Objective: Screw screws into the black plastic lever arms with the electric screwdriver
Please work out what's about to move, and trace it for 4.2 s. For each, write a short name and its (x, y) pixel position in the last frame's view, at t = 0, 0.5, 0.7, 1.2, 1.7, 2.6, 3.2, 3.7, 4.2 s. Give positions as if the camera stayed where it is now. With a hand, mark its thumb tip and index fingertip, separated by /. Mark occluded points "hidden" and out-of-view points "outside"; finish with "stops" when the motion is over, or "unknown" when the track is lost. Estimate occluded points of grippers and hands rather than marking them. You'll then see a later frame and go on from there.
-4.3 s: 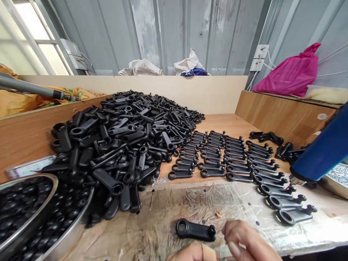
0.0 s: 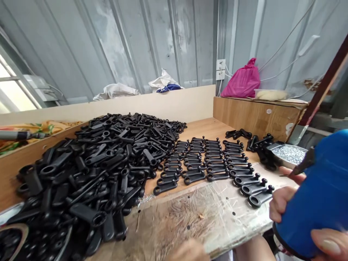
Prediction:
blue electric screwdriver: hidden hidden hidden (323, 159) (343, 172) (267, 150) (234, 140) (255, 144) (247, 143)
bunch of black lever arms: (252, 186) (252, 186) (255, 183) (253, 186) (248, 192) (220, 207) (215, 202) (209, 196) (209, 196)
left hand: (201, 256)/(200, 225) (241, 204)/(226, 171) (277, 211)/(250, 174) (269, 205)/(243, 173) (239, 192)/(246, 185) (218, 213)/(222, 201) unknown

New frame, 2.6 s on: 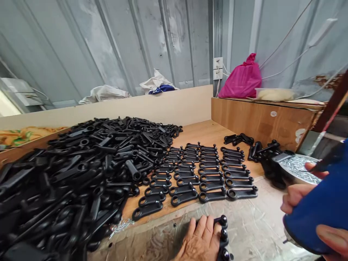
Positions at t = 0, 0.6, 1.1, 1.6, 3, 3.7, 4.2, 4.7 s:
blue electric screwdriver: (274, 156) (219, 150) (254, 147) (248, 148) (244, 148) (241, 150) (235, 151) (233, 155)
bunch of black lever arms: (215, 241) (204, 241) (193, 241) stops
pair of black lever arms: (183, 194) (183, 194) (186, 191) (186, 197) (187, 204) (187, 210) (188, 212) (189, 214)

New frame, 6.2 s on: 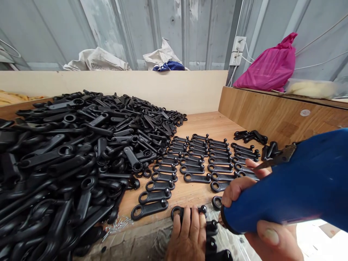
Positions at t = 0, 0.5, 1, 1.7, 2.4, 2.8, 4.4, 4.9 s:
blue electric screwdriver: hidden hidden (282, 204) (253, 157) (253, 159) (252, 160) (274, 187) (264, 192)
left hand: (198, 232)/(203, 215) (206, 232)/(203, 215) (207, 233)/(204, 215) (204, 227)/(202, 215) stops

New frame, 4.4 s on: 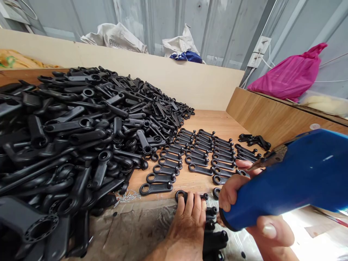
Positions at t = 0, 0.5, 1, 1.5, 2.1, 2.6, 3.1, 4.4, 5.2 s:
blue electric screwdriver: (288, 180) (281, 182) (292, 193) (311, 172) (302, 171) (296, 179) (342, 213) (316, 225) (310, 225)
left hand: (204, 212)/(203, 200) (203, 213)/(203, 200) (200, 219)/(203, 200) (199, 230)/(201, 200) (201, 228)/(202, 201) (202, 217)/(202, 200) outside/(203, 202) outside/(205, 201) outside/(205, 201)
right hand: (268, 231)/(242, 163) (240, 230)/(231, 211) (258, 256)/(231, 211) (308, 216)/(257, 155) (298, 217)/(252, 159) (279, 243)/(237, 172) outside/(261, 181) outside/(266, 184) outside/(252, 233)

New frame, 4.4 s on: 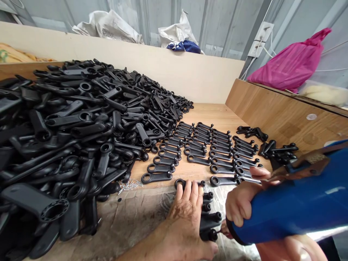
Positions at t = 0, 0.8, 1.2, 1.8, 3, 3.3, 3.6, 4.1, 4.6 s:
blue electric screwdriver: (294, 199) (290, 201) (295, 203) (321, 225) outside outside outside (321, 152) (299, 155)
bunch of black lever arms: (162, 166) (162, 166) (162, 166) (162, 166) (162, 166) (162, 166) (162, 166) (162, 166) (167, 160)
right hand: (316, 260)/(255, 169) outside/(241, 211) (242, 198)/(225, 188) outside/(267, 184) outside/(305, 241) outside/(322, 238) (305, 202)/(299, 186) (269, 155)/(277, 156) (257, 159)/(258, 158)

